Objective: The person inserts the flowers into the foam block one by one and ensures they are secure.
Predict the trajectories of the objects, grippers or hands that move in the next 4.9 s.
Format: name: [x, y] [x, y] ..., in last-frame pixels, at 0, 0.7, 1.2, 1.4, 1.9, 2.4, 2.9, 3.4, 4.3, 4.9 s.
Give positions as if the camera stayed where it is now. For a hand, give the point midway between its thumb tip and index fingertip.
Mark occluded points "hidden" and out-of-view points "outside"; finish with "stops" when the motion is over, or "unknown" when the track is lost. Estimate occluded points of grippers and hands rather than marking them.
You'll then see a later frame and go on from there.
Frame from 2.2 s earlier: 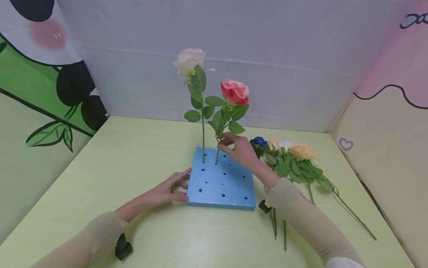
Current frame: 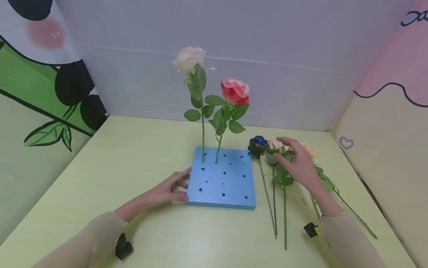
peach rose: [328, 183] [328, 183] [328, 183] [328, 183] [328, 183] [327, 183] [326, 182] [325, 160] [302, 128] [284, 118]
right hand: [269, 146] [305, 159] [322, 177] [327, 185] [328, 192] [328, 192] [327, 188] [323, 174] [293, 143] [270, 133]

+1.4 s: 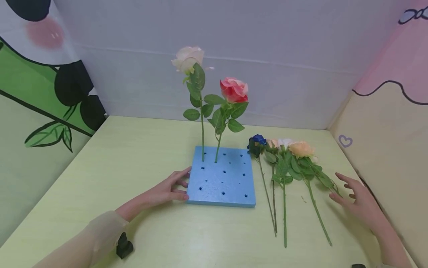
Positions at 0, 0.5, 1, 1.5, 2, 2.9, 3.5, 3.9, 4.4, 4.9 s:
peach rose: [326, 180] [326, 180] [325, 180] [323, 178] [322, 156] [299, 126] [281, 116] [267, 112] [251, 110] [244, 111]
right hand: [326, 183] [327, 190] [327, 190] [326, 186] [322, 172] [292, 141] [269, 132] [253, 129] [241, 126] [233, 127]

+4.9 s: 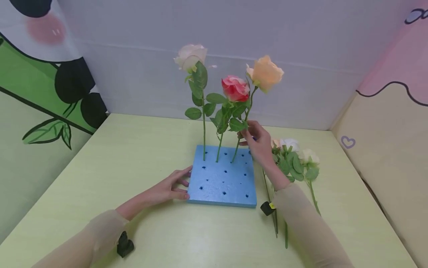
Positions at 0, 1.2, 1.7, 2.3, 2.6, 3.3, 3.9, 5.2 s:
peach rose: [248, 111] [243, 112] [242, 114] stops
right hand: [235, 126] [232, 128] [231, 131] [230, 136] [229, 137] [229, 138] [228, 139] [227, 141]

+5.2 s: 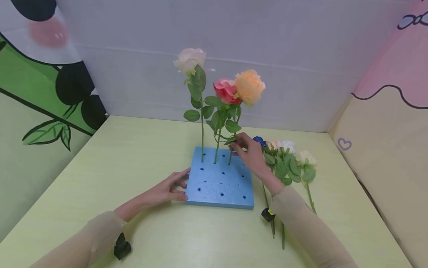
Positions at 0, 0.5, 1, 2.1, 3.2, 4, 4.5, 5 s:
right hand: [225, 143] [226, 143] [226, 143] [229, 145] [254, 148] [290, 158] [301, 170] [305, 186]

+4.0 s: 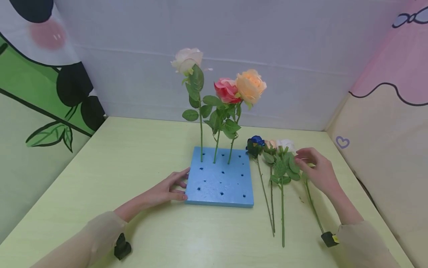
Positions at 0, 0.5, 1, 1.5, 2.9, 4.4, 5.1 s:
cream rose: [308, 187] [308, 187] [308, 187] [308, 187] [309, 186] [304, 151] [283, 136]
right hand: [288, 156] [299, 168] [304, 185] [305, 197] [306, 196] [295, 168] [271, 152]

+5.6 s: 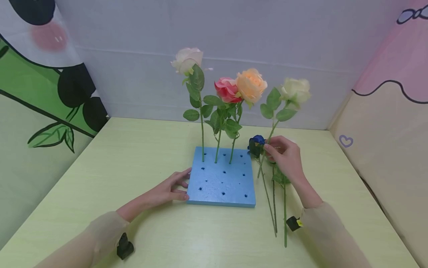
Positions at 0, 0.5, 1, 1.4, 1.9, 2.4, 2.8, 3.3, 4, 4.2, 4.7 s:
cream rose: [274, 128] [266, 122] [262, 121] [261, 123] [260, 123] stops
right hand: [259, 144] [249, 140] [246, 136] [246, 138] [245, 139] [243, 140] [242, 141] [243, 143] [243, 145] stops

